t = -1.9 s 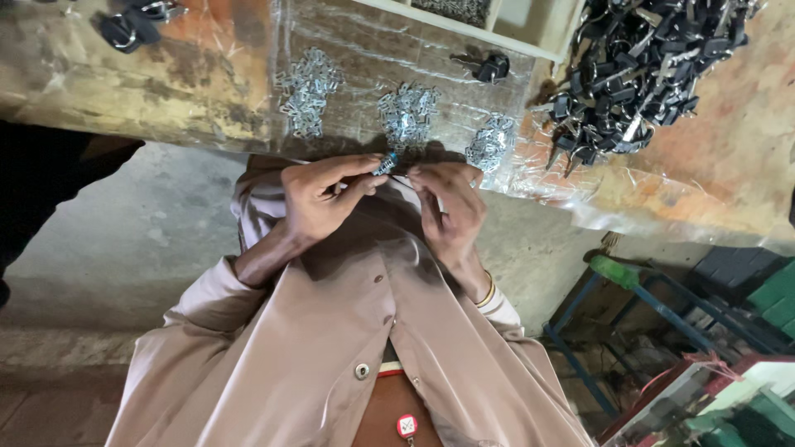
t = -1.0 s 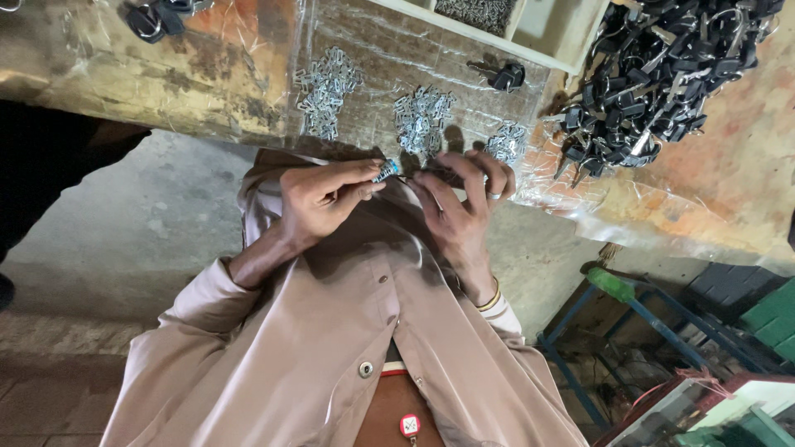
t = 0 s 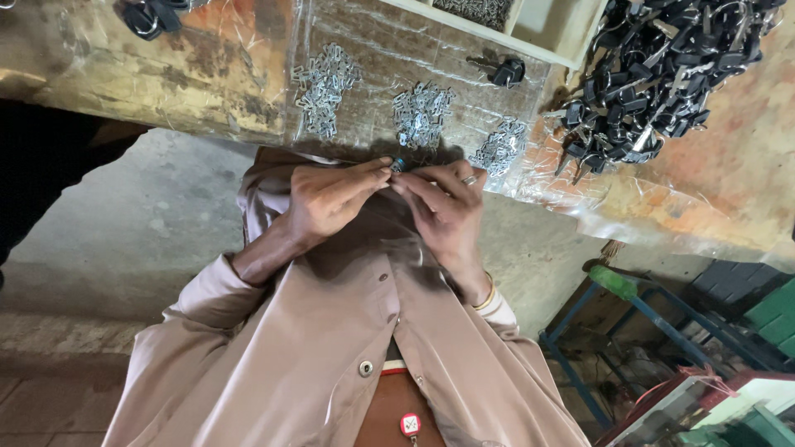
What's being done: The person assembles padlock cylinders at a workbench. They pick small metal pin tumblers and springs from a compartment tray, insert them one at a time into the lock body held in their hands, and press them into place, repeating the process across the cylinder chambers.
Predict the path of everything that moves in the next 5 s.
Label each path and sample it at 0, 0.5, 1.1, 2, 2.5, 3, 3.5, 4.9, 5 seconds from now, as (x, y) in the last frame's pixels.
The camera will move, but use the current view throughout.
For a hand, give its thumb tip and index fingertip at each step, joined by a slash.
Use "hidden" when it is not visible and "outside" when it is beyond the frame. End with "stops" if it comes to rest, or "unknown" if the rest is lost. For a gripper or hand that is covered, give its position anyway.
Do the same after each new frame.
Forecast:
small blue-capped lock cylinder: (396, 166) (391, 164) (391, 162) (404, 170) (436, 161) (456, 184) outside hidden hidden
black-headed keys on a ring: (503, 71) (503, 71) (503, 71) (511, 101) (492, 170) (494, 186) outside hidden hidden
black-headed keys on a ring: hidden hidden hidden hidden hidden hidden hidden (598, 112) (569, 101)
left hand: (378, 178)/(382, 169) (373, 176)/(378, 159) (372, 176)/(378, 157) (404, 177)/(405, 150) (431, 169)/(438, 151) (448, 192)/(443, 177) (411, 171)/(403, 144) outside outside
right hand: (395, 189)/(400, 174) (421, 181)/(429, 170) (400, 180)/(406, 162) (499, 120)/(520, 107) (479, 176)/(489, 159) (485, 195)/(483, 177) outside (590, 110)/(599, 95) (548, 103)/(557, 85)

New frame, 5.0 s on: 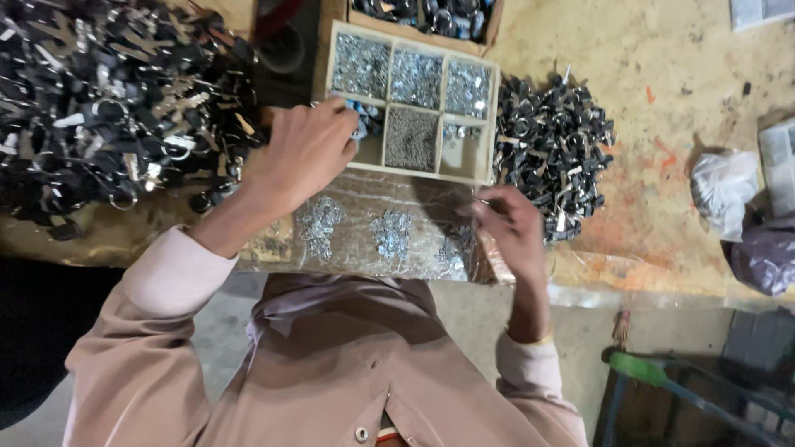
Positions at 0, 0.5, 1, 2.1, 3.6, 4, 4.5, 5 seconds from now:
black-headed keys on a ring: (489, 205) (471, 203) (458, 212) hidden hidden (440, 191) stops
left hand: (349, 144)/(341, 137) (400, 142)/(406, 115) (401, 143)/(408, 122) (398, 143)/(398, 124) (394, 145)/(395, 129) stops
right hand: (477, 209)/(479, 197) (455, 196)/(472, 207) (460, 202)/(470, 212) (424, 143)/(427, 135) (413, 142)/(410, 130) (421, 142)/(426, 136) (413, 139)/(408, 134) (409, 143)/(405, 135)

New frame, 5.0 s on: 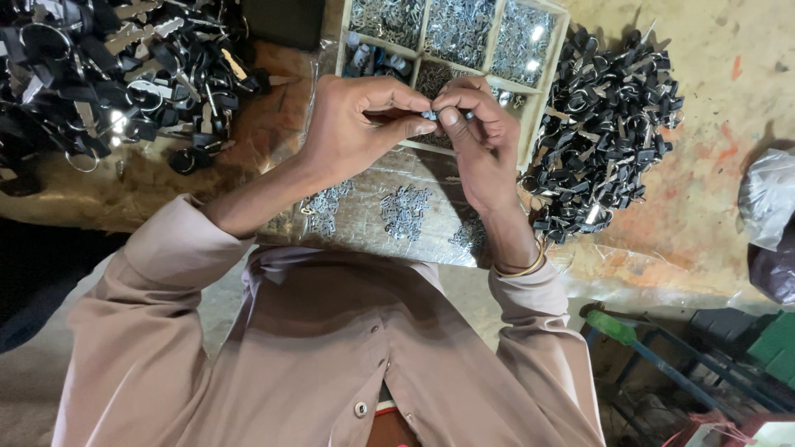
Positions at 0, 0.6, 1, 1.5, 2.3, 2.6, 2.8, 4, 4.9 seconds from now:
small blue-capped lock cylinder: (429, 114) (438, 108) (436, 109) (434, 112) (434, 108) (435, 108) (437, 111) (437, 111) (378, 250)
left hand: (427, 123)/(425, 103) (423, 118)/(425, 99) (418, 114)/(424, 95) (419, 115)/(428, 97) (413, 110)/(421, 99) (416, 112)/(422, 97) (416, 114)/(423, 100) (418, 113)/(420, 102) (365, 260)/(366, 242)
right hand: (441, 116)/(439, 107) (454, 112)/(456, 96) (458, 104)/(464, 100) (449, 113)/(455, 102) (455, 109)/(452, 92) (465, 102)/(467, 95) (464, 102)/(470, 93) (477, 182)/(482, 168) (419, 270)/(425, 262)

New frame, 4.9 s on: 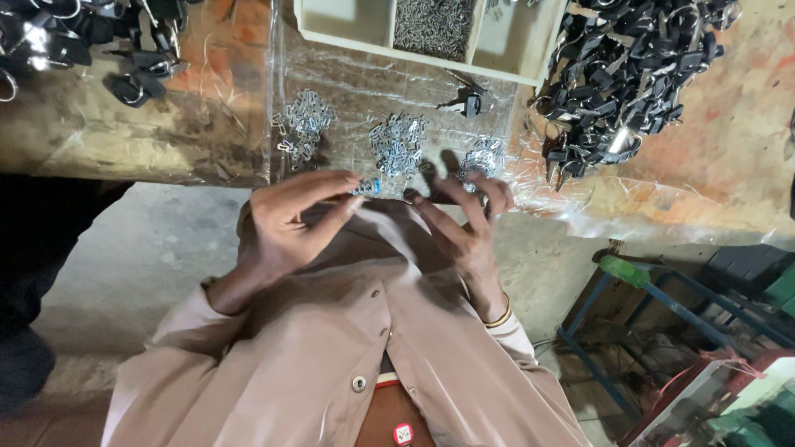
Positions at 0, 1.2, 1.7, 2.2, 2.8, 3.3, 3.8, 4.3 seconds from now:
small blue-capped lock cylinder: (366, 187) (395, 203) (384, 194) (391, 197) (379, 193) (384, 191) (397, 205) (373, 190)
left hand: (352, 199)/(351, 178) (381, 212)/(381, 201) (374, 206)/(371, 190) (377, 215)/(378, 205) (367, 205)/(365, 188) (367, 205)/(369, 192) (383, 217)/(381, 204) (363, 202)/(358, 185)
right hand: (418, 212)/(422, 201) (414, 211)/(418, 193) (410, 210)/(414, 203) (399, 212)/(411, 200) (417, 214)/(420, 209) (390, 206)/(401, 190) (436, 211)/(449, 189) (425, 214)/(453, 183)

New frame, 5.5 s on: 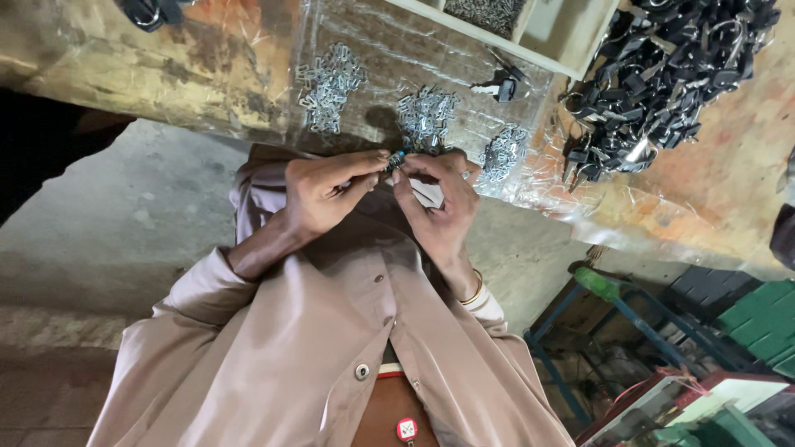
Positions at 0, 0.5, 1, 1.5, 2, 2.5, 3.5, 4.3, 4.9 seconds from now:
small blue-capped lock cylinder: (395, 160) (382, 158) (340, 145) (359, 149) (365, 153) (321, 149) (370, 151) (389, 171) (390, 170)
black-headed keys on a ring: (502, 84) (502, 84) (502, 84) (502, 84) (502, 84) (502, 84) (502, 84) (553, 119) (446, 178)
left hand: (375, 174)/(380, 156) (362, 172)/(367, 155) (323, 161)/(323, 143) (348, 167)/(344, 147) (345, 171)/(350, 161) (311, 169)/(307, 150) (353, 169)/(355, 156) (384, 170)/(390, 158) (389, 175)/(390, 161)
right hand: (396, 176)/(410, 159) (385, 174)/(399, 159) (370, 135)/(371, 101) (375, 183)/(378, 176) (364, 176)/(373, 162) (362, 175)/(365, 163) (372, 171)/(390, 139) (534, 113)/(550, 108) (416, 183)/(424, 161)

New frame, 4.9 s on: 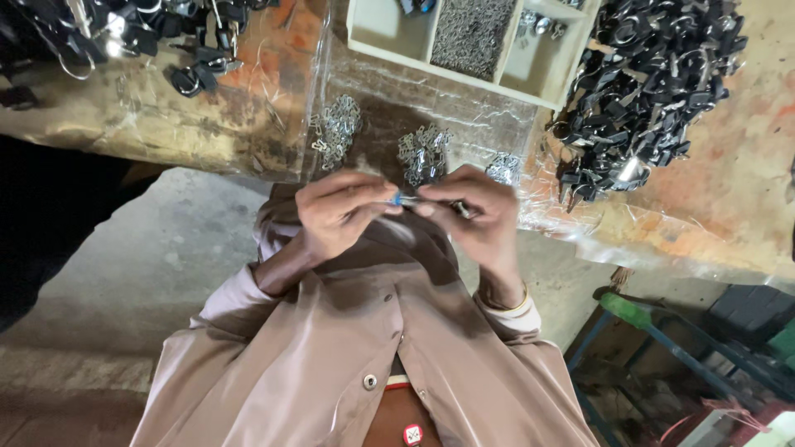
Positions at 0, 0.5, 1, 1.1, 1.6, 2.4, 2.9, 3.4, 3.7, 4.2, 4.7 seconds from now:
small blue-capped lock cylinder: hidden hidden hidden hidden hidden outside (469, 23) (464, 24) (466, 13) stops
black-headed keys on a ring: hidden hidden hidden hidden (586, 144) (496, 118) (508, 121) (500, 117) stops
left hand: (392, 203)/(392, 191) (403, 212)/(388, 182) (398, 213)/(389, 188) (397, 216)/(389, 189) (390, 43)/(387, 19) (440, 14)/outside (473, 39)/(474, 5) (460, 35)/(468, 5) (453, 27)/outside (457, 24)/outside (456, 31)/(458, 0)

